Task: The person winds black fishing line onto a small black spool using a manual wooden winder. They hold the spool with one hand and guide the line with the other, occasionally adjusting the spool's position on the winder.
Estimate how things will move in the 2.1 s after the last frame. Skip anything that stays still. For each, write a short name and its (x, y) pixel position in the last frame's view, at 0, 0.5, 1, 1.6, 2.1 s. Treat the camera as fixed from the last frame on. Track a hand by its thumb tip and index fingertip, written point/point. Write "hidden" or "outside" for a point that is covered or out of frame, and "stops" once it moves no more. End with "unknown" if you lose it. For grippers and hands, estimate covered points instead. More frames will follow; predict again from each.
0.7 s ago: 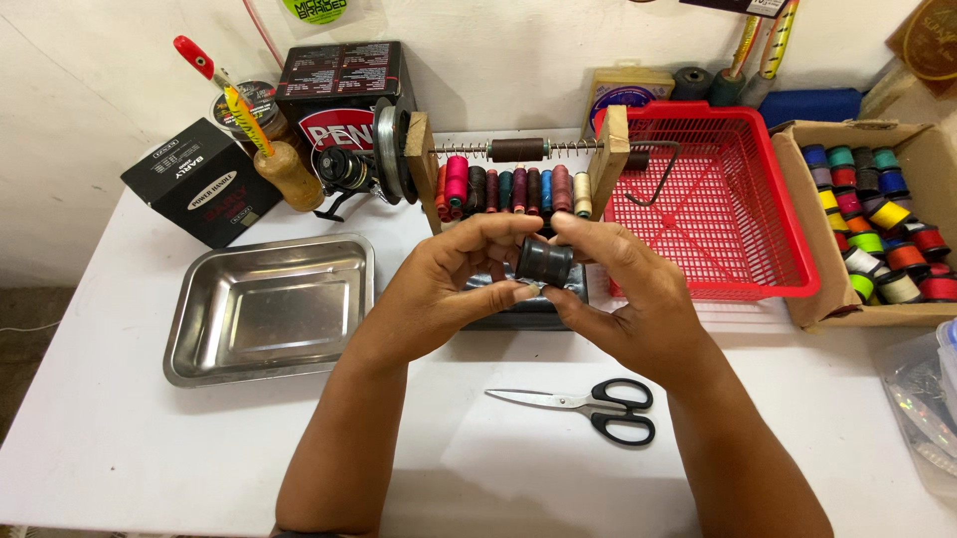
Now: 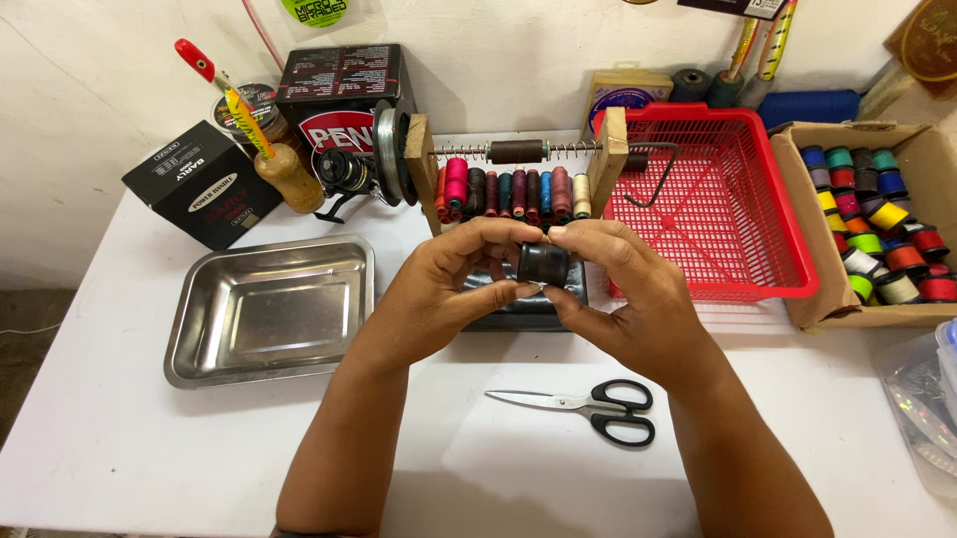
small black spool: (543, 265) (538, 301) (541, 298) (545, 304) (550, 307)
left hand: (533, 292)/(539, 231) (534, 263)/(558, 244) (505, 245)/(530, 237) (509, 253)/(536, 268) (461, 223)/(479, 214)
right hand: (550, 288)/(553, 228) (553, 326)/(554, 278) (554, 321)/(553, 273) (561, 327)/(555, 276) (568, 328)/(558, 281)

